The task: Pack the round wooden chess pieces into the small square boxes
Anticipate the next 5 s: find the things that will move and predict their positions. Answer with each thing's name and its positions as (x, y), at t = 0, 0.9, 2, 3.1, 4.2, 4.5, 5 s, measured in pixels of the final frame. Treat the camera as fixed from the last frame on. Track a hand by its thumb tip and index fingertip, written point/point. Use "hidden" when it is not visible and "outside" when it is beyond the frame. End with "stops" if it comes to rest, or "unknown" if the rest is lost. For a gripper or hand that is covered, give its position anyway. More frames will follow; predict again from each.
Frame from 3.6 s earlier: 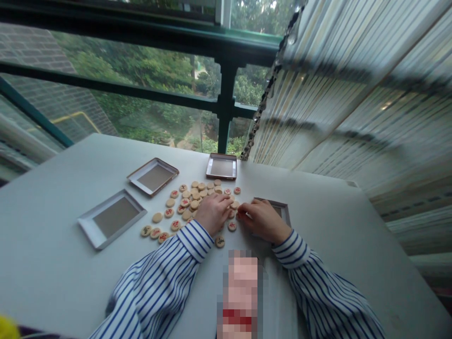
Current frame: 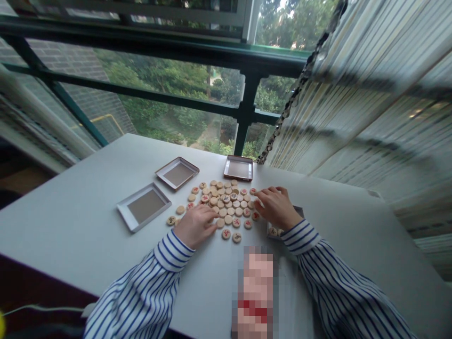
round wooden chess piece with black character: hidden (221, 216) (241, 205) (275, 205) (280, 206) stops
left hand: (217, 224)/(220, 219) (224, 219)/(226, 213) (236, 203)/(240, 203) (272, 195)/(269, 195) (283, 203)/(280, 203) (281, 202)/(279, 201) (281, 201)/(277, 200)
right hand: (257, 201)/(254, 195) (254, 204)/(250, 199) (251, 211)/(246, 203) (279, 213)/(277, 206) (285, 213)/(279, 206) (285, 213)/(280, 204) (285, 209)/(278, 204)

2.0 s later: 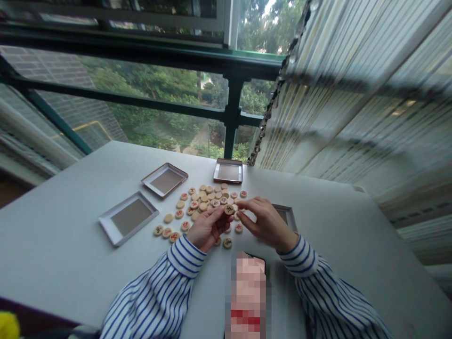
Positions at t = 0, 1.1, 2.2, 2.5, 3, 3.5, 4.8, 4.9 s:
round wooden chess piece with black character: (230, 209) (263, 207) (269, 208) stops
left hand: (224, 208)/(229, 208) (258, 197)/(257, 197) (270, 204)/(268, 204) (269, 204)/(267, 203) (268, 203)/(266, 202) (271, 206)/(269, 204) (269, 207)/(266, 208) (269, 207)/(266, 208)
right hand: (239, 215)/(234, 207) (267, 216)/(265, 208) (273, 215)/(267, 208) (273, 214)/(268, 206) (273, 211)/(266, 205) (273, 208)/(266, 204) (270, 215)/(263, 206) (269, 215)/(263, 207)

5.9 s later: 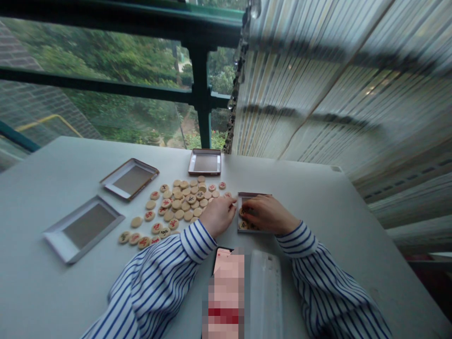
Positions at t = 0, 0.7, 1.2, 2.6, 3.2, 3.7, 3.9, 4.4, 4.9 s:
left hand: (236, 206)/(239, 203) (238, 211)/(240, 209) (238, 211)/(241, 209) (238, 211)/(240, 208) (235, 205)/(236, 203) (209, 185)/(208, 179) (192, 188)/(193, 183) (199, 231)/(199, 223) (204, 243)/(205, 233)
right hand: (243, 215)/(244, 212) (246, 217)/(244, 214) (247, 217)/(244, 216) (247, 217)/(246, 217) (256, 208)/(253, 205) (258, 203)/(254, 199) (256, 203)/(251, 199) (244, 209)/(238, 204) (228, 229)/(222, 222)

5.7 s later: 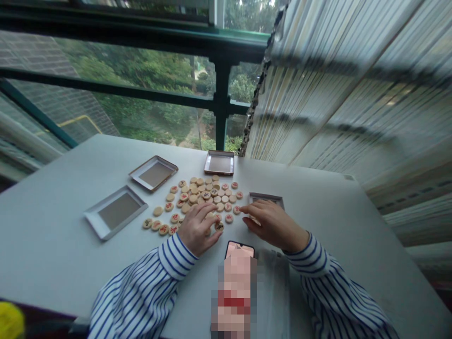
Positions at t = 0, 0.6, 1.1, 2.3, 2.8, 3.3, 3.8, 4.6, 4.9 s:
round wooden chess piece with black character: (219, 225) (232, 209) (253, 202) (256, 206) (255, 207) (265, 205) (262, 211) stops
left hand: (219, 229)/(219, 221) (233, 214)/(233, 207) (254, 208)/(252, 200) (254, 208)/(253, 206) (255, 206)/(252, 205) (256, 227)/(257, 211) (252, 225)/(257, 212) stops
right hand: (246, 220)/(239, 213) (261, 208)/(254, 202) (271, 201)/(265, 195) (261, 208)/(256, 206) (257, 212)/(253, 207) (268, 211)/(263, 206) (264, 215)/(263, 214) (265, 216)/(264, 217) (265, 216)/(263, 218)

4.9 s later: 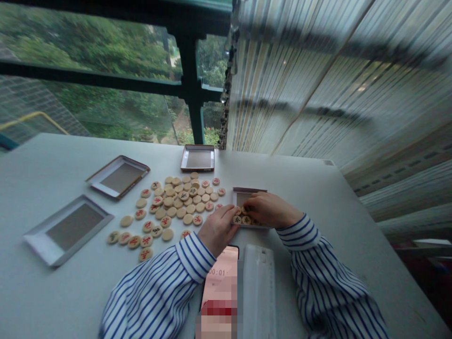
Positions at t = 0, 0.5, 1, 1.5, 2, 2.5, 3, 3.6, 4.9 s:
left hand: (236, 223)/(240, 209) (236, 223)/(241, 209) (236, 223)/(241, 209) (236, 223)/(240, 210) (237, 221)/(238, 208) (234, 217)/(236, 218) (218, 211)/(220, 209) (131, 222)/(132, 215) (156, 234)/(159, 224)
right hand: (249, 211)/(248, 213) (249, 212)/(247, 213) (249, 212)/(249, 214) (249, 213)/(249, 214) (254, 204)/(254, 206) (252, 197)/(252, 199) (246, 198)/(245, 198) (230, 206)/(229, 206) (174, 239)/(175, 235)

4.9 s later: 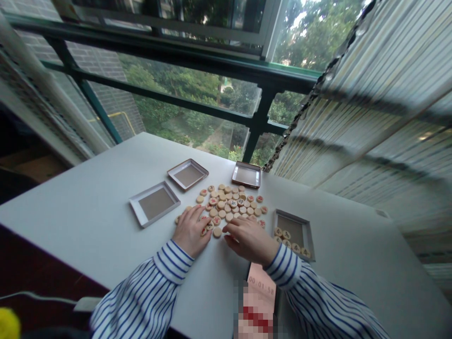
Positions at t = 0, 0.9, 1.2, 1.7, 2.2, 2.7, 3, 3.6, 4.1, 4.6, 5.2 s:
round wooden chess piece with black character: (208, 227) (225, 218) (243, 217) (269, 214) (286, 209) (291, 213) (292, 214) (294, 216) (297, 215) (296, 216) (297, 223)
left hand: (210, 229)/(212, 221) (227, 223)/(227, 215) (246, 224)/(245, 216) (271, 222)/(272, 213) (287, 216)/(288, 207) (291, 219)/(293, 213) (291, 221)/(294, 210) (293, 223)/(293, 210) (296, 216)/(294, 214) (296, 216)/(295, 216) (282, 218)/(282, 212)
right hand: (228, 237)/(226, 235) (250, 234)/(245, 230) (271, 231)/(264, 225) (292, 227)/(285, 224) (308, 221)/(301, 221) (306, 216)/(301, 218) (302, 216)/(297, 218) (302, 217)/(297, 216) (303, 219)/(296, 214) (298, 225)/(295, 216) (300, 229)/(296, 225)

